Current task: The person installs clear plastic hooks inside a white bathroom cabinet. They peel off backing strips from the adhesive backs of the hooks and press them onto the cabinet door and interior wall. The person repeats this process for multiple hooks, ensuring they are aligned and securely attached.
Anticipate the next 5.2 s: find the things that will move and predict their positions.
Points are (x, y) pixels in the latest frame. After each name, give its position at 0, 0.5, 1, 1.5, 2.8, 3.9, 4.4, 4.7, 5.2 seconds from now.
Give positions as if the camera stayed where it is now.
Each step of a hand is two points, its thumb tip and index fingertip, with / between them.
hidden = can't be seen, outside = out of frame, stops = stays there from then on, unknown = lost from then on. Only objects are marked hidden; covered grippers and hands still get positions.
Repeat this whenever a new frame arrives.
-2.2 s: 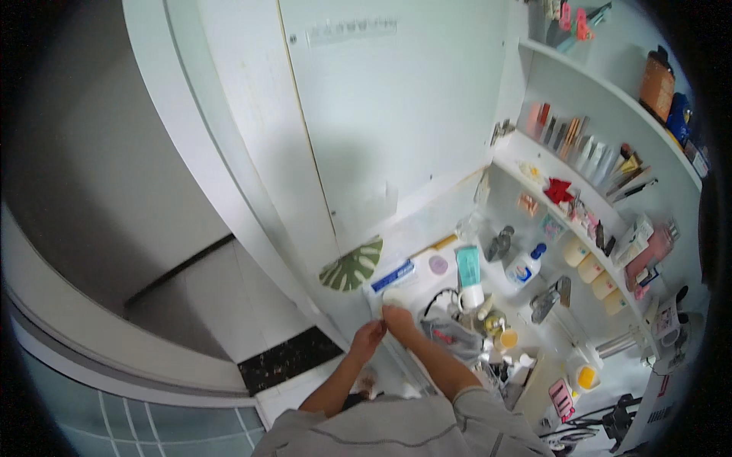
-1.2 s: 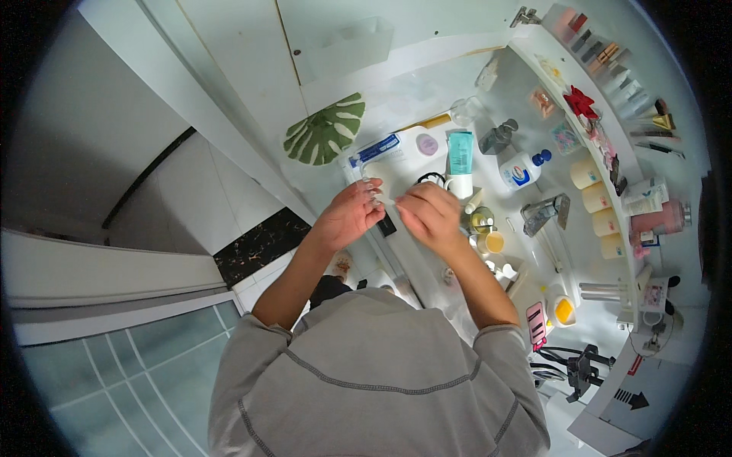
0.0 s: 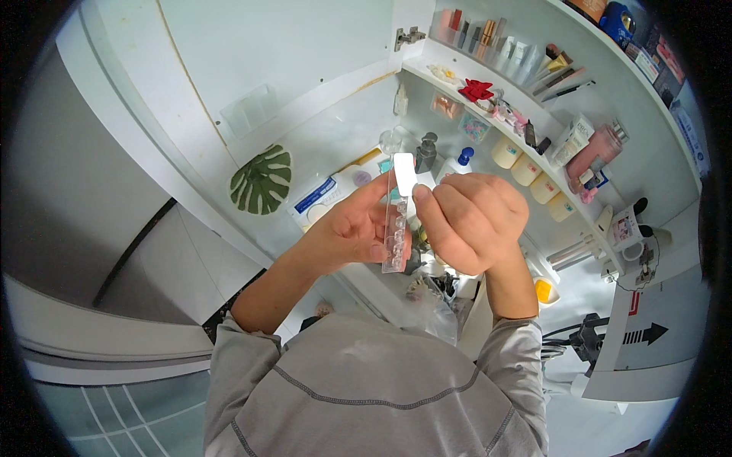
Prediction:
clear plastic hook strip: (396, 215) (384, 214) (376, 213) (350, 198) (404, 229) (384, 198) (366, 181) (365, 185) (369, 194)
adhesive strip with white backing: (404, 175) (387, 176) (372, 176) (351, 159) (422, 202) (412, 188) (399, 172) (393, 175) hidden
left hand: (385, 253)/(406, 166) (373, 252)/(394, 163) (371, 249)/(386, 165) (345, 224)/(369, 159) (381, 253)/(416, 200) (412, 207)/(412, 174) (391, 183)/(395, 155) (386, 182)/(393, 155) (384, 189)/(393, 161)
right hand: (426, 208)/(421, 191) (413, 212)/(407, 193) (398, 214)/(388, 191) (386, 200)/(355, 164) (412, 206)/(424, 203) (428, 166)/(420, 190) (408, 178)/(422, 176) (396, 176)/(407, 177) (393, 178)/(401, 185)

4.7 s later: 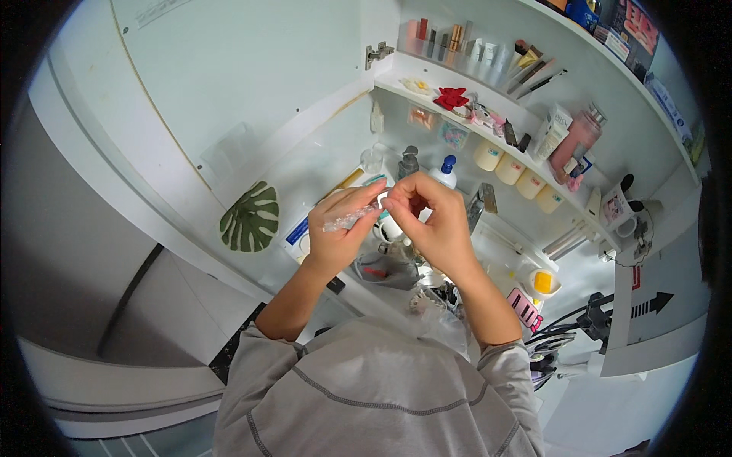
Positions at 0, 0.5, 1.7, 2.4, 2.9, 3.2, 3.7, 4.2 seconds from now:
clear plastic hook strip: (356, 215) (361, 222) (364, 212) (370, 199) (384, 215) (385, 197) (393, 212) (350, 213)
adhesive strip with white backing: (382, 200) hidden (386, 199) (396, 189) (401, 195) (404, 179) (395, 189) (386, 199)
left hand: (376, 207)/(380, 180) (375, 215)/(381, 186) (379, 211)/(387, 185) (386, 200)/(398, 178) (393, 199)/(406, 173) (392, 185)/(407, 160) (397, 196)/(412, 169) (367, 213)/(369, 187)
right hand: (386, 201)/(397, 200) (383, 203)/(391, 209) (390, 201)/(399, 202) (402, 193)/(409, 192) (408, 196)/(411, 192) (410, 180)/(414, 178) (414, 195)/(416, 190) (392, 198)/(396, 200)

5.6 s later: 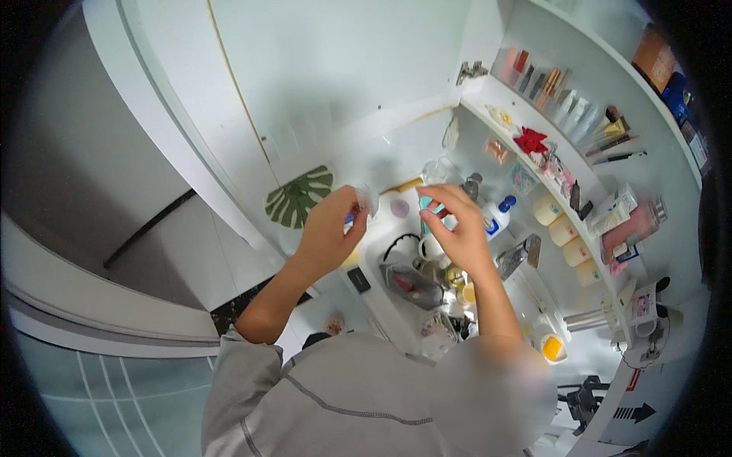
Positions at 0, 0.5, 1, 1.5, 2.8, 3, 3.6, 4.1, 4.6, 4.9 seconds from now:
clear plastic hook strip: (365, 201) (383, 157) (401, 79) (411, 106) (378, 7) outside outside stops
left hand: (359, 214)/(364, 204) (358, 171)/(381, 157) (397, 86)/(389, 42) (405, 105)/(409, 92) (336, 26)/(340, 6) (334, 16)/outside outside outside outside outside
right hand: (421, 217)/(420, 194) (404, 171)/(402, 159) (412, 114)/(412, 113) (435, 103)/(441, 83) (403, 8)/(401, 6) (400, 1)/(400, 0) outside stops

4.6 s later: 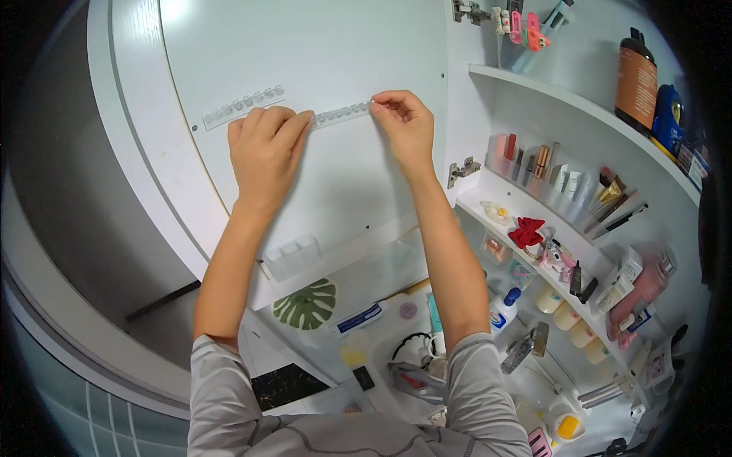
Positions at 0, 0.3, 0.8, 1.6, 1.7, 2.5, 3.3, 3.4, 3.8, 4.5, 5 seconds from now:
left hand: (305, 122)/(308, 116) (303, 124)/(305, 119) (303, 122)/(303, 118) (306, 121)/(305, 119) (306, 121)/(305, 119) (309, 117)/(306, 117) (308, 118)/(306, 118) (308, 117)/(305, 119) (305, 134)/(306, 115) (337, 173)/(342, 133) (333, 170)/(339, 133)

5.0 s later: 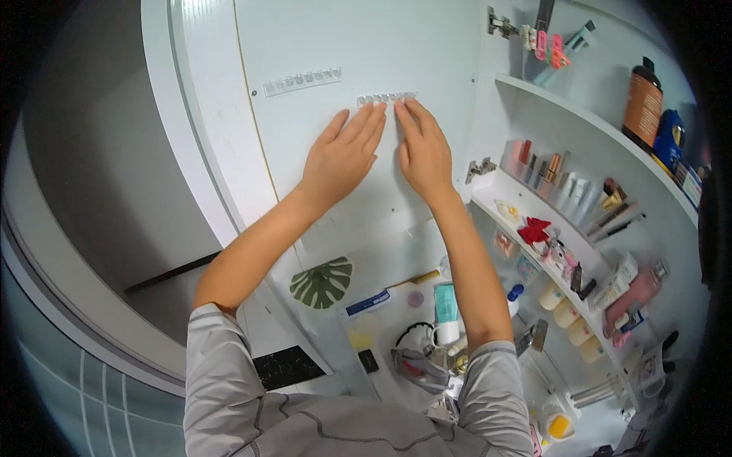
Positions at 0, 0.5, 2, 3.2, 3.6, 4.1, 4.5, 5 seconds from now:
clear plastic hook strip: (303, 81) (303, 81) (342, 74) (316, 80) (324, 79) (323, 79) (313, 79) hidden
left hand: (372, 153)/(382, 119) (265, 131)/(260, 100) (267, 128)/(254, 83) (284, 110)/(277, 75) (305, 90)/(292, 83) (305, 82)/(291, 80) (286, 93)/(287, 78) (261, 94)/(269, 52)
right hand: (411, 139)/(401, 106) (304, 92)/(287, 74) (263, 87)/(271, 85) (332, 84)/(329, 65) (346, 84)/(346, 70) (345, 80)/(345, 70) (322, 83)/(319, 73) (292, 84)/(288, 77)

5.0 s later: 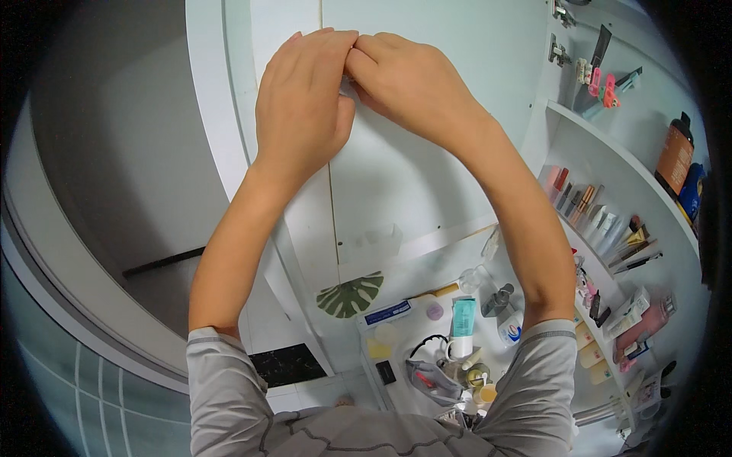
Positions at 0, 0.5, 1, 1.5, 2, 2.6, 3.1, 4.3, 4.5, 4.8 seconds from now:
clear plastic hook strip: hidden hidden hidden (424, 78) (422, 80) (423, 80) (422, 80) (410, 78) (404, 78) (391, 87)
left hand: (330, 85)/(355, 37) (331, 84)/(349, 49) (302, 86)/(327, 31) (316, 84)/(348, 45) (335, 71)/(352, 44) (324, 79)/(348, 55) (320, 86)/(350, 62) (386, 87)/(377, 45) (380, 86)/(371, 45) (361, 102)/(365, 69)
right hand: (366, 80)/(363, 72) (368, 84)/(364, 73) (350, 93)/(352, 87) (345, 85)/(346, 77) (342, 83)/(345, 74) (346, 88)/(344, 81) (347, 91)/(344, 82) (324, 99)/(332, 96) (317, 98)/(329, 102) (323, 112)/(326, 110)

